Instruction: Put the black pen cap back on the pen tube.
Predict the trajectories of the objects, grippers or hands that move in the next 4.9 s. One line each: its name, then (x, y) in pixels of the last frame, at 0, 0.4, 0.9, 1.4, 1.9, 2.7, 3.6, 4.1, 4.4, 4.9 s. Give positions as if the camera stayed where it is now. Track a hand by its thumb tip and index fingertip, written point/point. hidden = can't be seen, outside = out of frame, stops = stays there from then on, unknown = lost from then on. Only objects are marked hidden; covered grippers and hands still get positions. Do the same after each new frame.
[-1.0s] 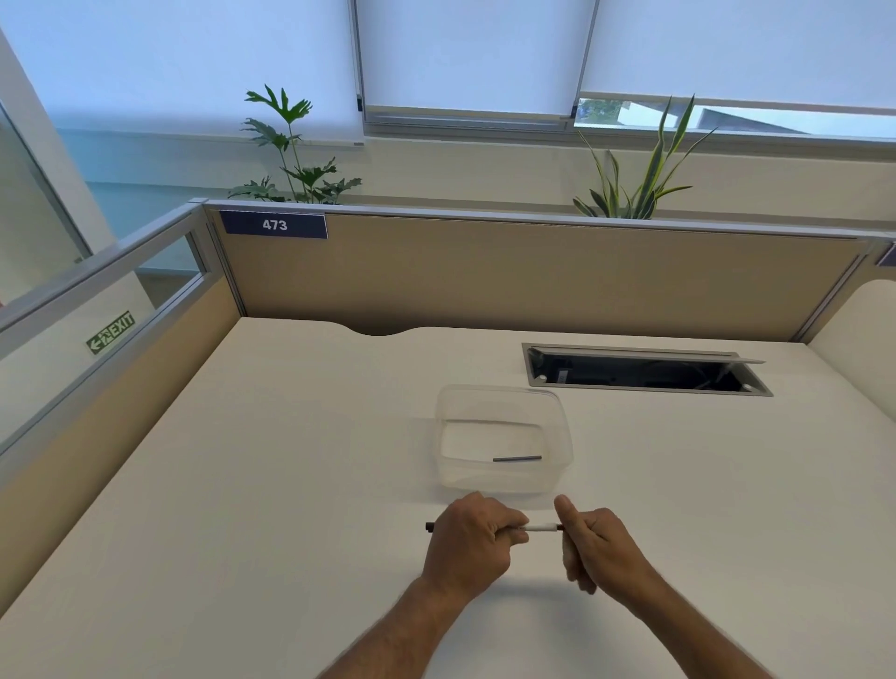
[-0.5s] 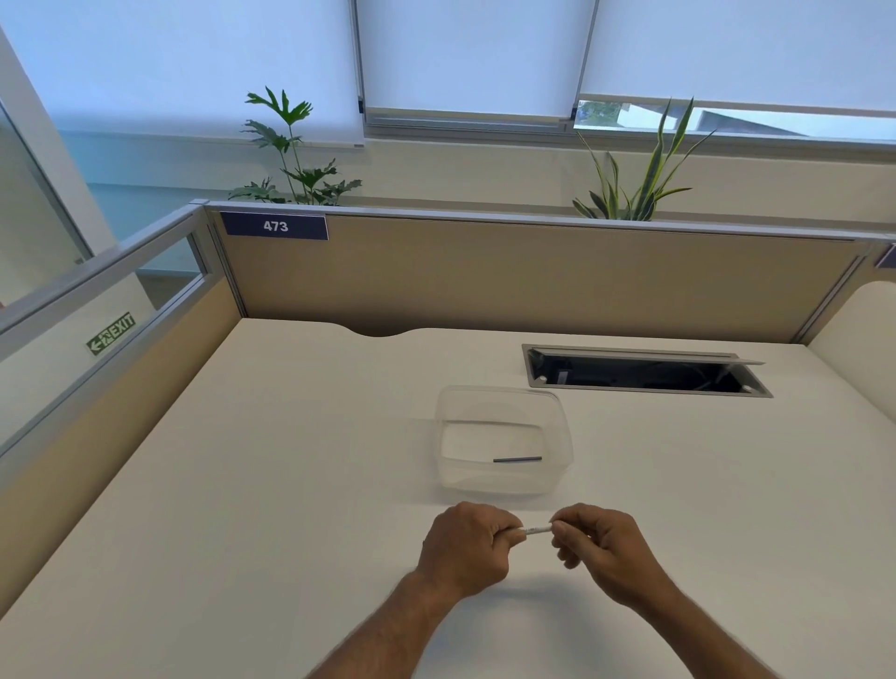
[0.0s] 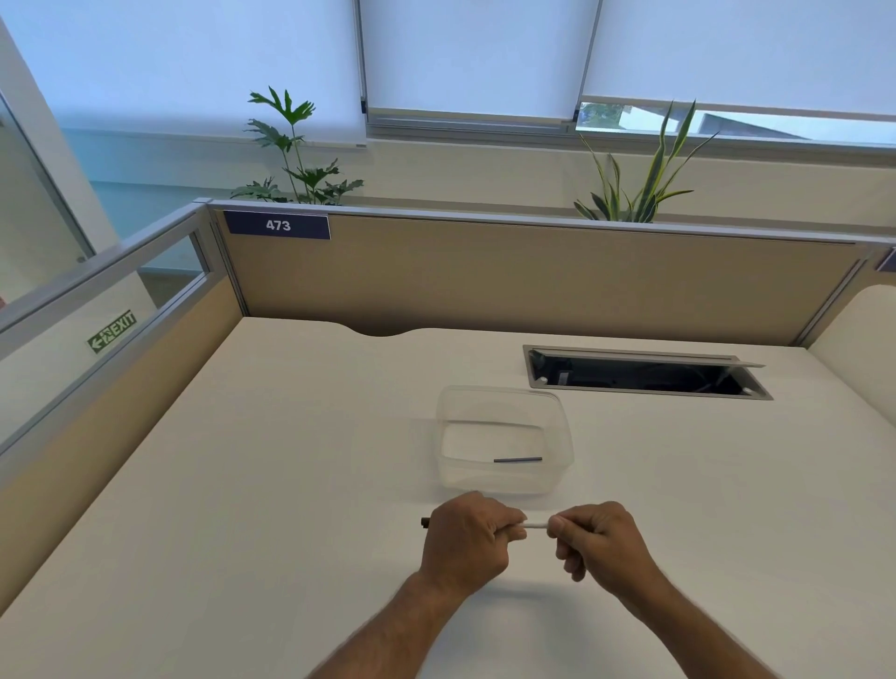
left hand: (523, 525)/(523, 517) (525, 522)/(524, 515) (528, 522)/(527, 518) (525, 521)/(524, 518) (519, 527)/(521, 537) (516, 530)/(520, 539) (524, 523)/(515, 525) (516, 527)/(516, 548) (523, 525)/(522, 523) (521, 517)/(512, 517)
right hand: (554, 522)/(552, 545) (555, 503)/(552, 538) (560, 511)/(571, 548) (558, 512)/(564, 543) (557, 515)/(581, 555) (554, 515)/(567, 549) (558, 511)/(557, 545) (558, 523)/(567, 546) (554, 512)/(571, 549) (554, 506)/(551, 537)

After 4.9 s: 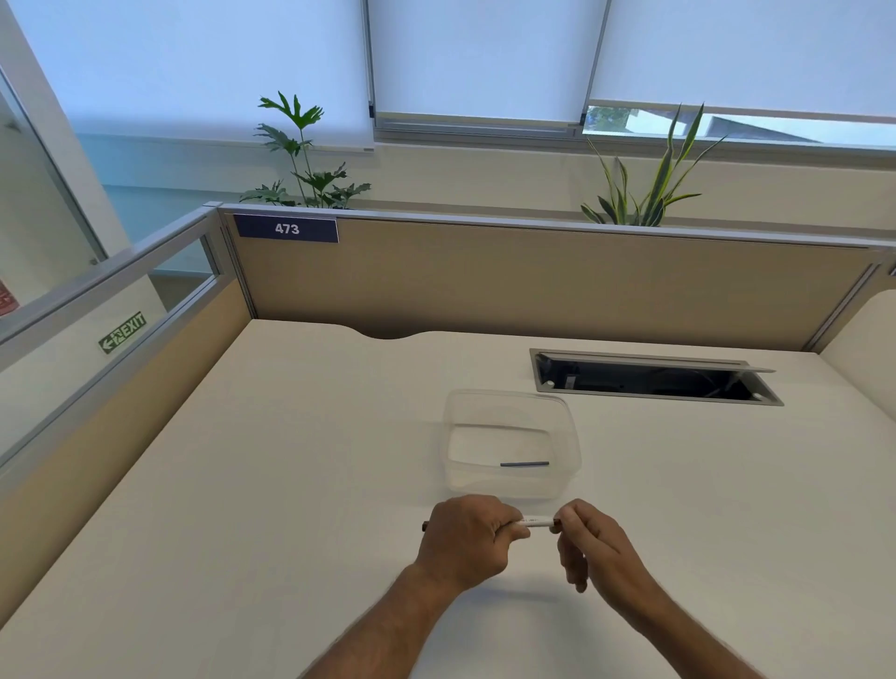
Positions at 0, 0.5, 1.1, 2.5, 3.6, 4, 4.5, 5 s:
white pen with black cap: (505, 524) (511, 537) (508, 530) (591, 521) (586, 528) (550, 499) (538, 575) (537, 578)
left hand: (528, 522)/(519, 522) (521, 524)/(520, 540) (529, 523)/(516, 533) (495, 563)/(456, 511) (491, 573)/(451, 508) (492, 573)/(452, 512) (492, 574)/(452, 513) (493, 576)/(453, 522)
right hand: (561, 511)/(559, 543) (564, 526)/(569, 543) (565, 524)/(571, 545) (598, 461)/(578, 509) (597, 469)/(598, 522) (544, 510)/(536, 496) (552, 605)/(532, 617) (564, 628)/(529, 626)

